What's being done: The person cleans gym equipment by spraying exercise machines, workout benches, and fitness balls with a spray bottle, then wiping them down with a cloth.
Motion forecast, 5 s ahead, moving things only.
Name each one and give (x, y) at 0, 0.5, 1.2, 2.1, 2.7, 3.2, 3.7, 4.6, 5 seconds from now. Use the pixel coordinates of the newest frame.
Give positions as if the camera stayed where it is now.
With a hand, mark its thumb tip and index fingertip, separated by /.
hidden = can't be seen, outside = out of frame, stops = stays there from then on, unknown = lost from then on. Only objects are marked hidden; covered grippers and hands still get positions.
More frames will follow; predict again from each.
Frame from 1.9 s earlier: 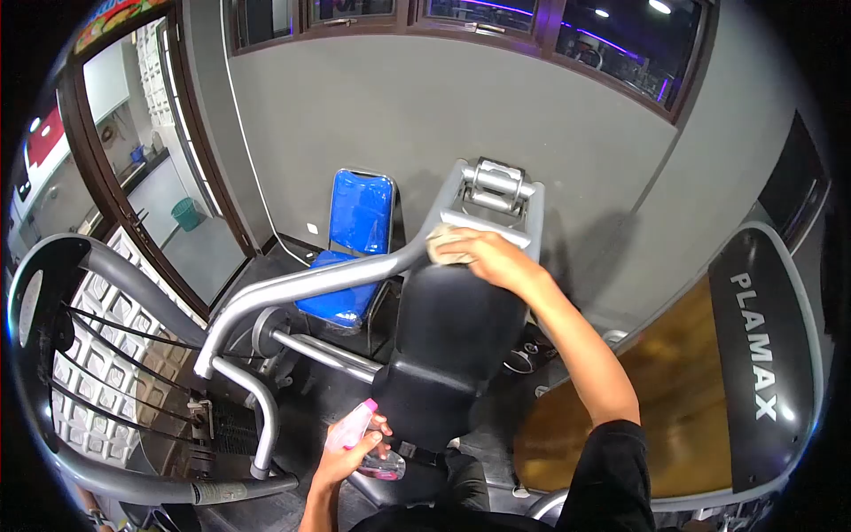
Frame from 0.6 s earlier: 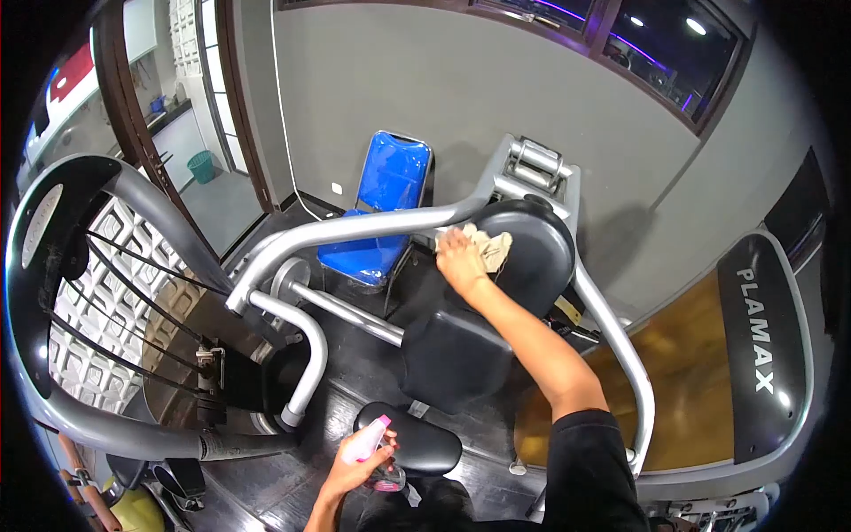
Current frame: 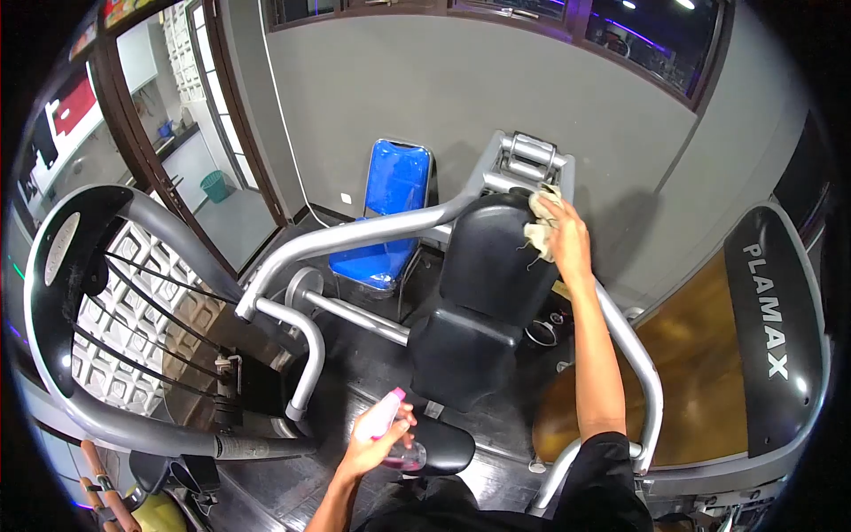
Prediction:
pink spray bottle: (394, 434) (483, 299) (415, 367) (395, 388) (413, 393) (414, 392) (407, 395) (389, 394) (389, 394)
beige cleaning cloth: (543, 221) (557, 233) (518, 212) (497, 263) (538, 308) (515, 302) (554, 255) (513, 321) (499, 320)
left hand: (410, 424)/(411, 407) (502, 281)/(499, 280) (429, 353)/(428, 350) (408, 380)/(407, 376) (425, 388)/(425, 384) (425, 389)/(426, 385) (418, 390)/(418, 386) (401, 389)/(402, 384) (401, 388)/(401, 384)
right hand: (557, 233)/(544, 199) (572, 241)/(565, 215) (514, 230)/(508, 202) (505, 282)/(483, 268) (541, 297)/(561, 280) (509, 308)/(511, 283) (564, 235)/(579, 211) (506, 323)/(530, 308) (497, 323)/(508, 309)

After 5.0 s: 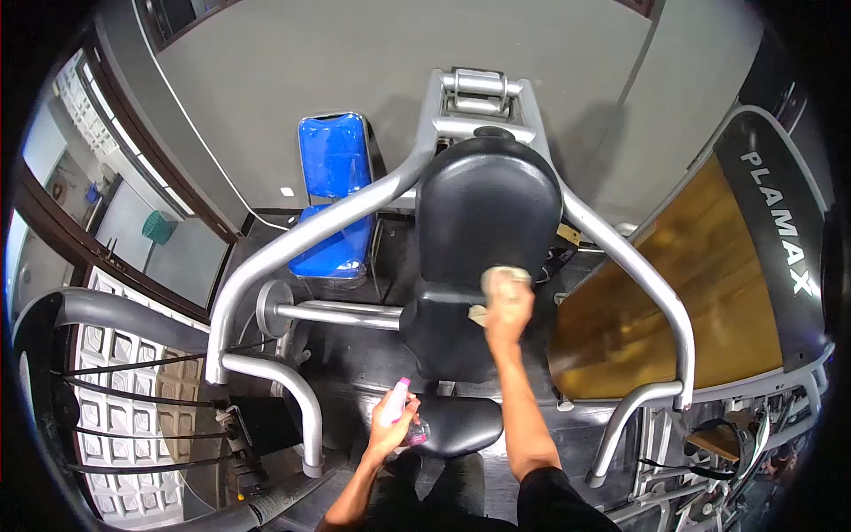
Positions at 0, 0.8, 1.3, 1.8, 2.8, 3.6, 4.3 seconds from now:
pink spray bottle: (404, 414) (382, 429) (386, 435) (387, 434) (400, 422) (391, 424) (388, 429)
beige cleaning cloth: (499, 287) (512, 300) (446, 292) (550, 314) (478, 164) (419, 249) (398, 293)
left hand: (416, 402)/(413, 397) (394, 419)/(392, 416) (397, 424)/(394, 420) (402, 422)/(399, 416) (409, 414)/(407, 409) (401, 418)/(399, 415) (398, 422)/(396, 418)
right hand: (498, 292)/(506, 273) (508, 303)/(495, 290) (450, 304)/(437, 288) (556, 303)/(568, 279) (476, 181)/(453, 152) (417, 256)/(404, 235) (401, 301)/(385, 284)

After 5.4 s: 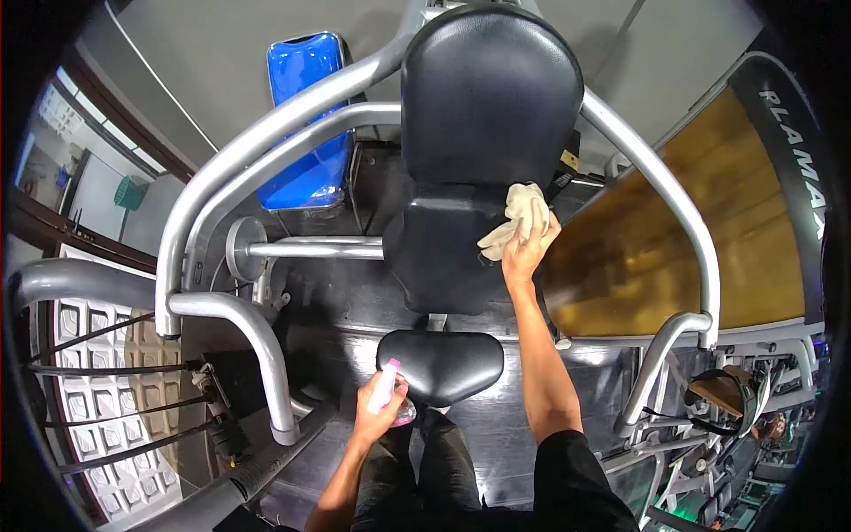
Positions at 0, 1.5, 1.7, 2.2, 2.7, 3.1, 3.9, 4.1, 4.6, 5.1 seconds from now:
pink spray bottle: (392, 395) (403, 410) (400, 408) (405, 406) (402, 403) (401, 401) (403, 392) (407, 392) (401, 388) (392, 387)
beige cleaning cloth: (519, 219) (537, 212) (528, 233) (500, 284) (524, 266) (493, 299) (491, 307) (483, 306) (533, 231) (481, 215)
left hand: (405, 387)/(401, 381) (414, 400)/(411, 395) (411, 398)/(408, 394) (416, 397)/(413, 392) (413, 395)/(410, 390) (413, 395)/(410, 390) (414, 385)/(411, 380) (420, 385)/(417, 380) (412, 380)/(410, 376) (403, 380)/(400, 374)
right hand: (519, 225)/(531, 198) (538, 197)/(547, 184) (531, 239)/(537, 224) (522, 273)/(523, 266) (517, 281)/(526, 253) (511, 284)/(505, 276) (489, 301)/(488, 295) (495, 297)/(496, 288) (507, 246)/(511, 221) (488, 237)/(485, 220)

